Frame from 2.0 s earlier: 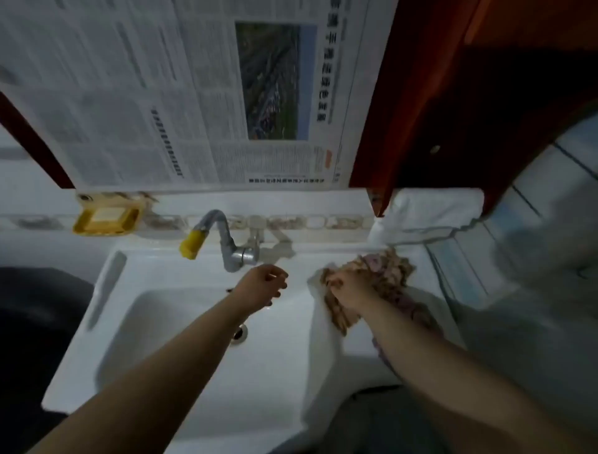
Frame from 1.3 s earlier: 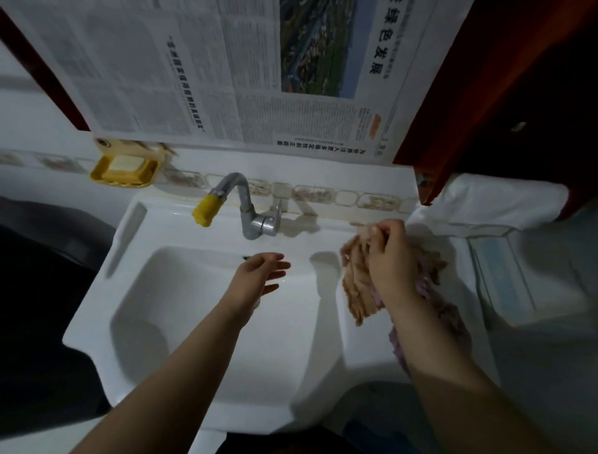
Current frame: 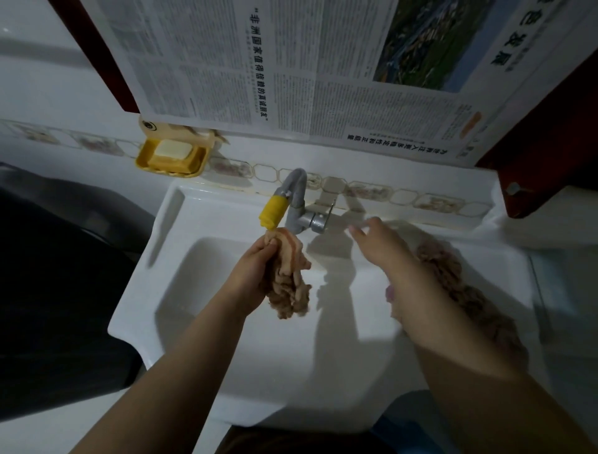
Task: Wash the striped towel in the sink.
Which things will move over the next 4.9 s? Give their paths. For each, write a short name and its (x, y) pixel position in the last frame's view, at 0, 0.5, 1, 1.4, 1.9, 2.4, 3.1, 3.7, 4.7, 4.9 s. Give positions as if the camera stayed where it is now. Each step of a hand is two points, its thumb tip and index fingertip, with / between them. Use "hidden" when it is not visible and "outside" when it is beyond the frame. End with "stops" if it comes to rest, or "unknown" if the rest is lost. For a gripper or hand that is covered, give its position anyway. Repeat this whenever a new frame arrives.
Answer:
tan striped towel: (288, 275) (275, 266) (274, 266) (270, 271) (280, 281) (263, 283) (268, 280) (277, 278) (256, 299) (264, 284)
left hand: (274, 243)/(292, 241) (271, 248)/(280, 225) (268, 246)/(278, 238) (260, 234)/(276, 235) (268, 233)/(284, 251) (265, 230)/(280, 246) (266, 235)/(273, 260) (267, 237)/(275, 258) (275, 260)/(276, 259) (254, 236)/(258, 253)
right hand: (350, 224)/(363, 226) (333, 207)/(335, 211) (335, 208)/(336, 214) (291, 208)/(276, 243) (267, 222)/(268, 243) (260, 224)/(263, 247) (269, 215)/(274, 231) (260, 219)/(269, 245) (262, 223)/(255, 250) (256, 232)/(261, 255)

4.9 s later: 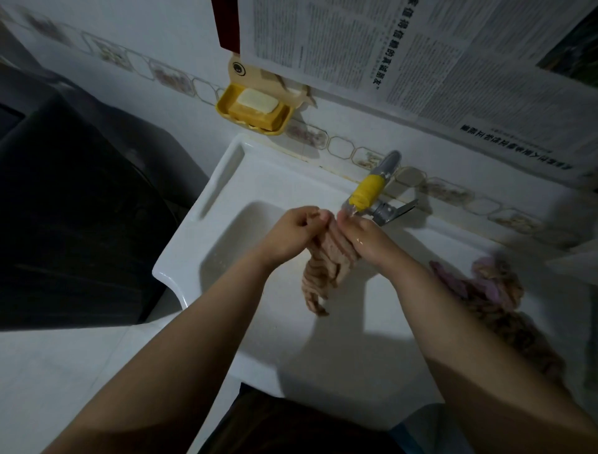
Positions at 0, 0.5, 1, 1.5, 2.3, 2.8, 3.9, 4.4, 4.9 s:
tan striped towel: (326, 264) (327, 265) (320, 269) (315, 268) (337, 282) (329, 271) (315, 249) (333, 251) (333, 263)
left hand: (328, 212)/(324, 230) (327, 212)/(340, 229) (324, 208)/(334, 226) (328, 222)/(317, 238) (323, 217)/(329, 229) (330, 217)/(342, 244) (319, 170)/(328, 192) (303, 206)/(311, 217) (340, 215)/(349, 231)
right hand: (332, 209)/(326, 233) (325, 201)/(329, 229) (324, 195)/(325, 218) (325, 221)/(332, 240) (326, 203)/(322, 223) (332, 201)/(331, 228) (329, 223)/(312, 242) (351, 214)/(342, 227) (340, 204)/(333, 226)

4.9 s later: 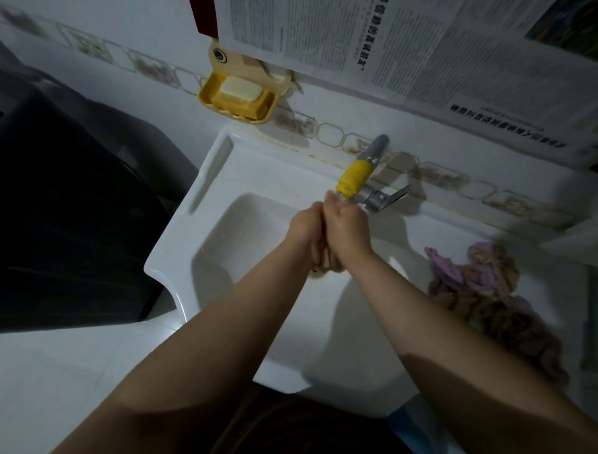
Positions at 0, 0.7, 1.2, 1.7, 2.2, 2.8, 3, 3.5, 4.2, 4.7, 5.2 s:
tan striped towel: (324, 253) (326, 248) (321, 244) (320, 234) (324, 229) (314, 242) (332, 245) (319, 222) (331, 240) (328, 233) (310, 221)
left hand: (330, 204)/(340, 220) (332, 209)/(345, 229) (299, 212)/(294, 220) (289, 216)/(274, 203) (310, 209)/(297, 229) (318, 198)/(328, 207) (331, 196)/(341, 221) (301, 184)/(320, 210) (332, 189)/(343, 208) (313, 219)/(305, 232) (275, 192)/(288, 197)
right hand: (329, 192)/(323, 215) (335, 189)/(334, 211) (328, 232)/(328, 240) (330, 234)/(330, 217) (346, 203)/(340, 210) (317, 190)/(320, 216) (329, 184)/(336, 207) (328, 196)/(327, 209) (332, 178)/(336, 200) (327, 198)/(325, 207) (326, 221)/(326, 229)

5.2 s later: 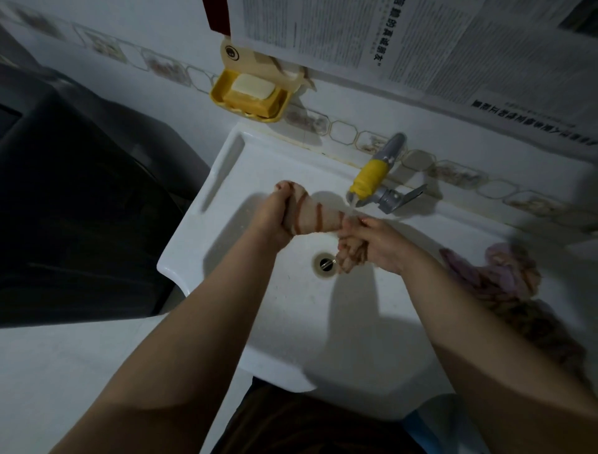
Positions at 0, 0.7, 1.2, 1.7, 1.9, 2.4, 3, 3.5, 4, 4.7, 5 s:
tan striped towel: (322, 221) (336, 228) (326, 234) (338, 230) (334, 230) (338, 222) (341, 238) (333, 252) (325, 223) (323, 226) (330, 238)
left hand: (287, 191)/(300, 196) (330, 197)/(344, 211) (320, 192)/(330, 208) (338, 203)/(349, 224) (329, 221)/(330, 250) (300, 252)/(320, 225) (341, 206)/(346, 214) (331, 204)/(338, 223) (306, 203)/(303, 206) (304, 199)/(309, 207) (326, 197)/(338, 206)
right hand: (339, 222)/(339, 229) (338, 179)/(341, 199) (321, 187)/(327, 201) (345, 184)/(349, 207) (348, 192)/(351, 209) (364, 202)/(364, 205) (342, 187)/(343, 213) (330, 188)/(330, 213) (338, 239)/(345, 243) (341, 196)/(333, 212) (332, 184)/(328, 207)

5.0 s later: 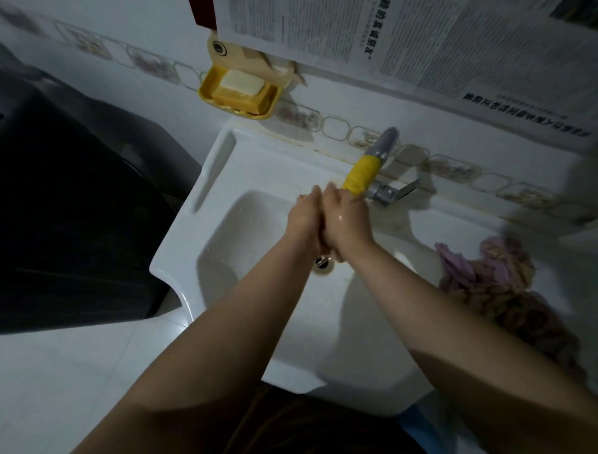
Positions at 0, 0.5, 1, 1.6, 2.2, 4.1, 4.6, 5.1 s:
tan striped towel: (324, 236) (333, 245) (337, 240) (326, 236) (335, 255) (341, 250) (321, 248) (317, 224)
left hand: (319, 194)/(331, 203) (322, 198)/(337, 226) (337, 217)/(340, 240) (306, 217)/(316, 212) (335, 209)/(336, 227) (329, 209)/(337, 229) (322, 205)/(336, 215) (308, 222)/(317, 221)
right hand: (324, 181)/(321, 204) (329, 182)/(329, 207) (337, 188)/(350, 183) (342, 217)/(331, 227) (330, 192)/(325, 220) (328, 181)/(333, 209) (322, 191)/(321, 214) (340, 201)/(331, 194)

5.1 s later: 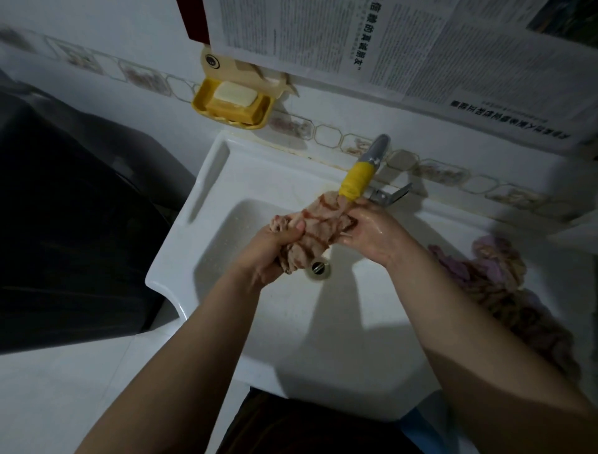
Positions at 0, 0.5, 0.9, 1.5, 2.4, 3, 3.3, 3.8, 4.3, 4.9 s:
tan striped towel: (314, 230) (307, 238) (313, 250) (316, 238) (322, 238) (331, 232) (324, 227) (331, 256) (334, 247) (343, 227)
left hand: (304, 229)/(314, 227) (295, 210)/(299, 221) (314, 204)/(322, 214) (304, 207)/(312, 225) (329, 213)/(335, 224) (292, 246)/(292, 244) (290, 227)/(297, 238) (334, 217)/(356, 231) (319, 220)/(340, 229) (311, 249)/(305, 260)
right hand: (335, 207)/(327, 200) (307, 217)/(317, 226) (315, 204)/(314, 229) (333, 210)/(327, 222) (318, 251)/(341, 209) (357, 236)/(359, 232) (335, 208)/(337, 208) (328, 195)/(335, 195) (344, 179)/(338, 199) (382, 179)/(388, 200)

